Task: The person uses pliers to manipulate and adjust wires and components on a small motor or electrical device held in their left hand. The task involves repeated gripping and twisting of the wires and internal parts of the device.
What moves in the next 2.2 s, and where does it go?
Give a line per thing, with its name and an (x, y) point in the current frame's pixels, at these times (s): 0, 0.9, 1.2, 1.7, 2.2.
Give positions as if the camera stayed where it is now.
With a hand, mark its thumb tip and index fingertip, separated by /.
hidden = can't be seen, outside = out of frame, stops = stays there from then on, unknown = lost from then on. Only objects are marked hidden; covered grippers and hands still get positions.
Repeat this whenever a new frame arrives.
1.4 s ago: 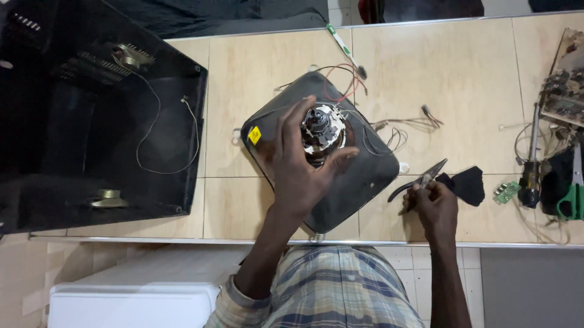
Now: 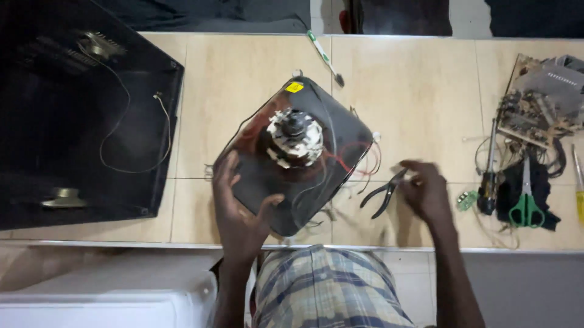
CRT picture tube with wires: (292, 155) (316, 159) (316, 153) (315, 149) (309, 151)
black-handled pliers: (388, 189) (405, 180) (428, 148) (414, 150) (419, 145)
left hand: (282, 196)/(228, 157) (330, 162)/(259, 136) (310, 150)/(255, 131) (301, 149)/(251, 127) (309, 163)/(255, 136)
right hand: (397, 180)/(397, 170) (429, 173)/(426, 170) (451, 158)/(453, 159) (431, 163)/(438, 171) (420, 135)/(426, 139)

